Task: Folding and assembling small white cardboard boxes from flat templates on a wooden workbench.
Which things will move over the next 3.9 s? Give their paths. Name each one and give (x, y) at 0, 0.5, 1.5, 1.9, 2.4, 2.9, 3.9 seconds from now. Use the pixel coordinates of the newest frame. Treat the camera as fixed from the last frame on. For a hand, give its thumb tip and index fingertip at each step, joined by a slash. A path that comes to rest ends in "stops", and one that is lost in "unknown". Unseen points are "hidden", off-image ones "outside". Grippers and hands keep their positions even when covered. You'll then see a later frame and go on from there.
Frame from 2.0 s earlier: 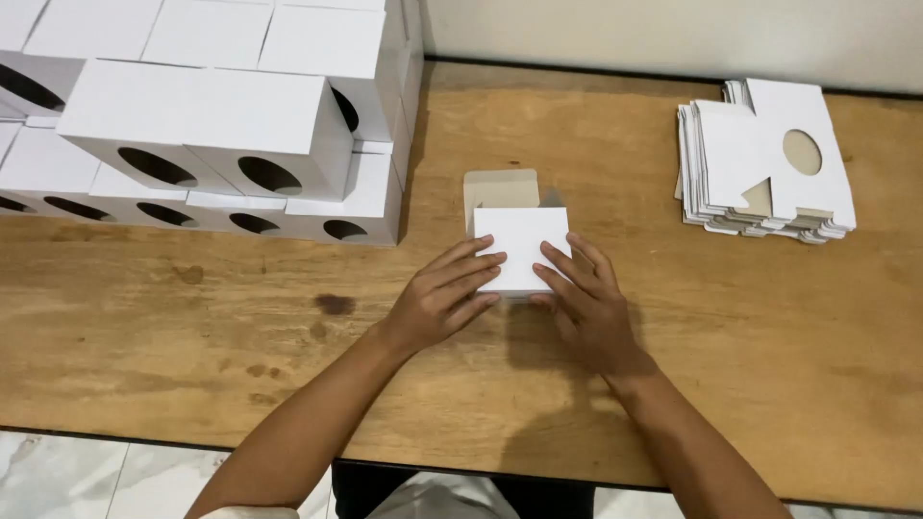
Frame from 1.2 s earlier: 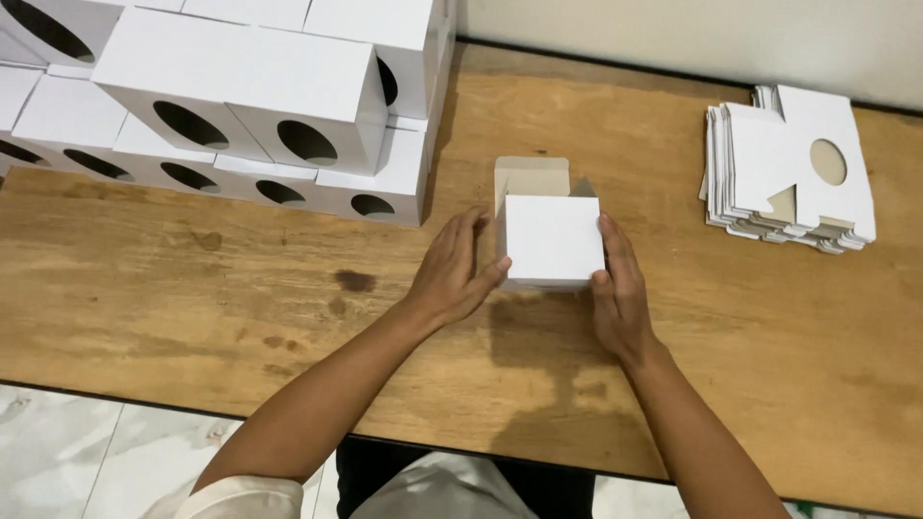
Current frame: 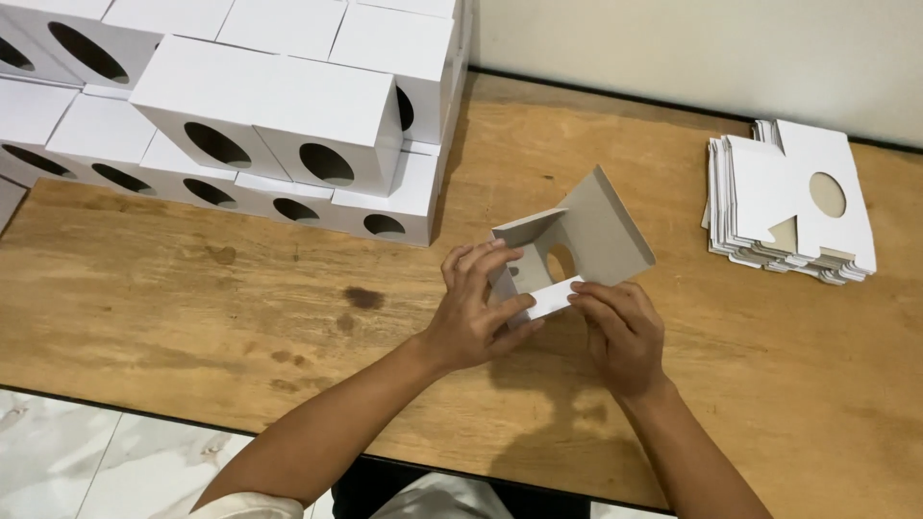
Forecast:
white cardboard box with oval window: (542, 268) (542, 268) (541, 267) (535, 269) (536, 275) (549, 280) (555, 284)
left hand: (545, 324)/(530, 302) (542, 324)/(531, 324) (546, 318)/(544, 298) (542, 318)/(543, 290) (553, 332)/(545, 305) (504, 290)/(509, 261) (536, 324)/(511, 266)
right hand: (580, 299)/(568, 298) (589, 304)/(571, 306) (591, 305)/(569, 306) (585, 303)/(570, 300) (576, 307)/(574, 296) (583, 332)/(588, 293) (556, 352)/(562, 337)

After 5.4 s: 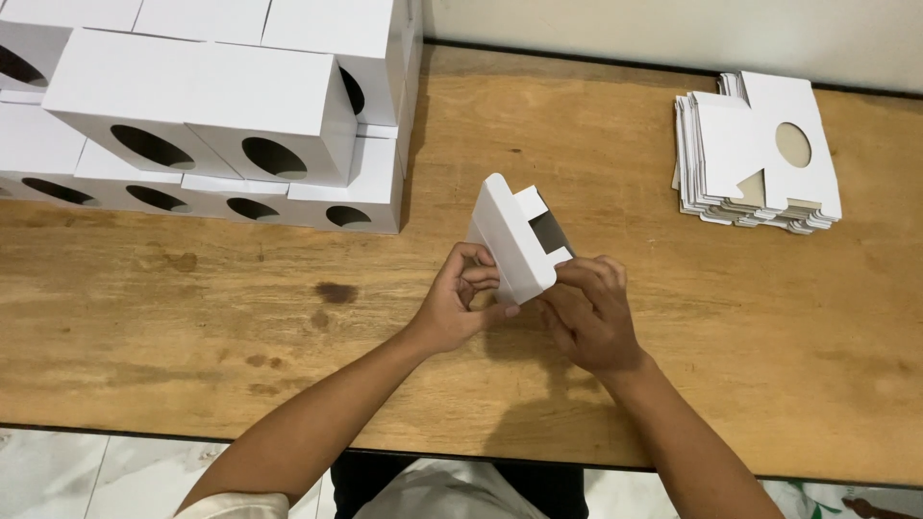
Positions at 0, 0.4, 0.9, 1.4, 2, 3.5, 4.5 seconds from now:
right hand: (543, 294)/(540, 291) (554, 291)/(545, 302) (561, 282)/(555, 295) (572, 275)/(565, 288) (553, 289)/(546, 303) stops

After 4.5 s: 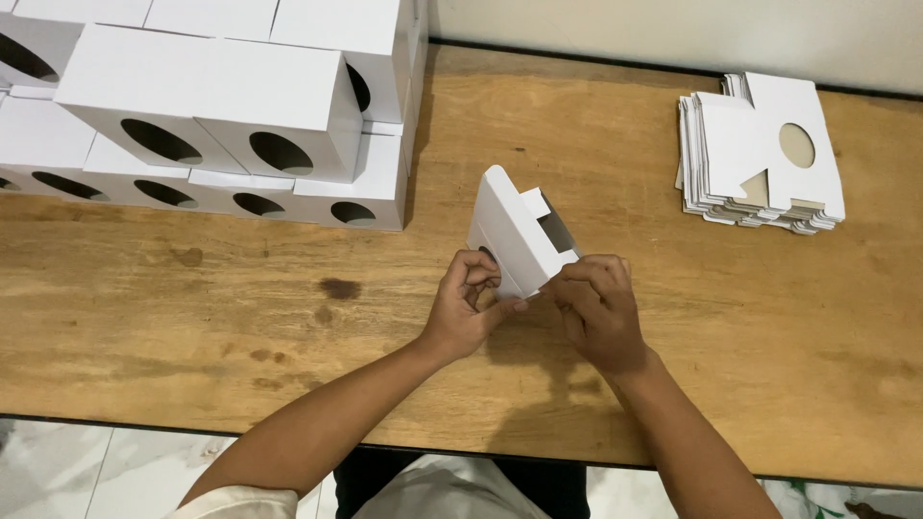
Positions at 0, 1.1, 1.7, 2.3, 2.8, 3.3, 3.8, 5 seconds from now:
white cardboard box with oval window: (524, 242) (548, 253) (550, 259) (540, 267) (552, 214) (541, 227) (535, 239) (533, 241)
left hand: (524, 304)/(495, 273) (508, 288)/(508, 266) (500, 278)/(508, 257) (535, 320)/(497, 244) (523, 298)/(515, 250) (525, 303)/(520, 258) (531, 298)/(523, 264) (536, 297)/(530, 273)
right hand: (557, 282)/(547, 293) (554, 302)/(572, 257) (542, 301)/(546, 279) (607, 273)/(593, 238) (583, 273)/(591, 263) (569, 260)/(573, 238) (568, 274)/(557, 267) (553, 277)/(552, 270)

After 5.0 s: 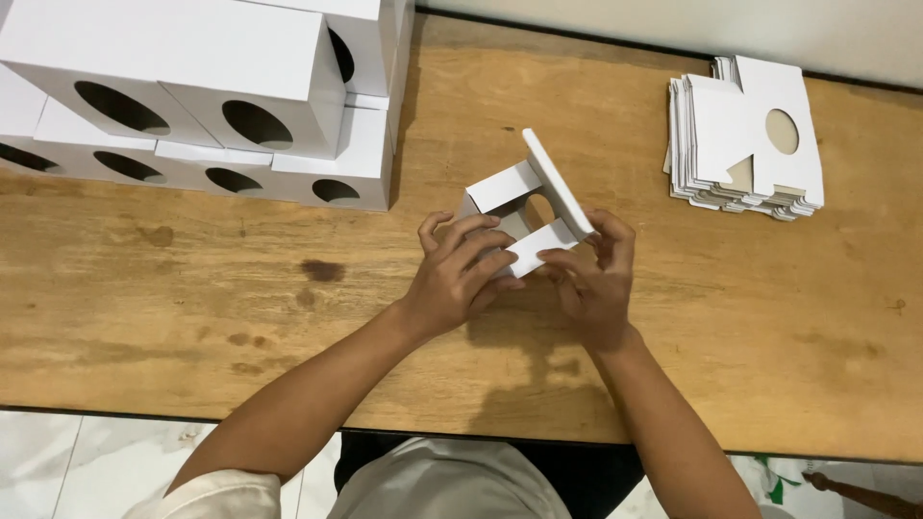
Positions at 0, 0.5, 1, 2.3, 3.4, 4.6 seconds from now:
white cardboard box with oval window: (522, 223) (520, 223) (520, 223) (538, 247) (530, 252) (523, 250)
left hand: (524, 280)/(519, 256) (525, 281)/(520, 258) (524, 289)/(521, 256) (497, 265)/(498, 241) (499, 272)/(511, 237) (516, 291)/(520, 258)
right hand: (542, 260)/(541, 254) (581, 242)/(574, 244) (581, 242)/(582, 240) (575, 263)/(623, 217) (554, 317)/(562, 254) (532, 282)/(524, 271)

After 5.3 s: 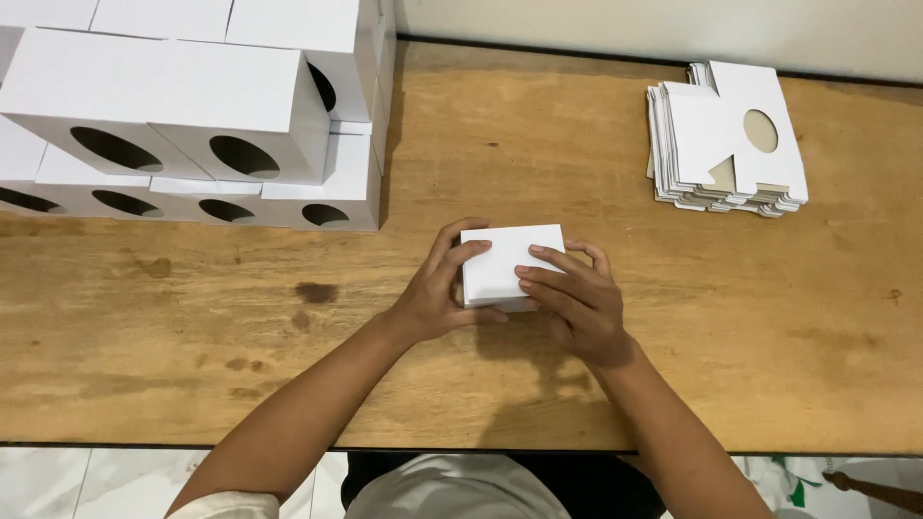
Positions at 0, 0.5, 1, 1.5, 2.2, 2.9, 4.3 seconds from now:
white cardboard box with oval window: (513, 265) (513, 270) (513, 266) (499, 252) (505, 237) (506, 237) (322, 130)
left hand: (506, 321)/(493, 242) (506, 325)/(503, 260) (482, 298)/(499, 261) (497, 287)/(480, 234) (482, 265)/(476, 230) (468, 259)/(466, 234) (346, 220)/(271, 153)
right hand: (525, 298)/(519, 288) (524, 302)/(515, 295) (526, 296)/(518, 293) (522, 314)/(530, 255) (525, 281)/(534, 231) (524, 287)/(546, 232) (365, 178)/(360, 91)

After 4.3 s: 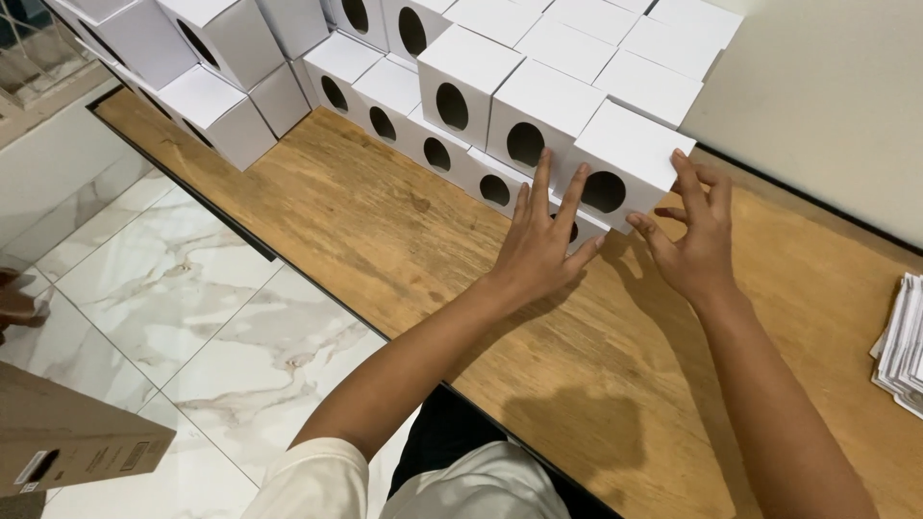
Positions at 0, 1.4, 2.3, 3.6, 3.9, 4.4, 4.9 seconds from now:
white cardboard box with oval window: (625, 167) (579, 134) stops
flat white cardboard box template: outside outside outside (739, 341) (724, 351) (704, 338) (718, 292)
left hand: (604, 236)/(591, 165) (792, 409)/(807, 348) outside/(899, 320) (720, 301)/(723, 279) (703, 284)/(721, 283) (722, 361)/(725, 325) (764, 313)/(769, 288)
right hand: (631, 214)/(678, 153) (873, 360)/outside (904, 391)/(912, 371) (720, 374)/(752, 334) (700, 376)/(720, 347) (722, 367)/(719, 341) (776, 310)/(766, 301)

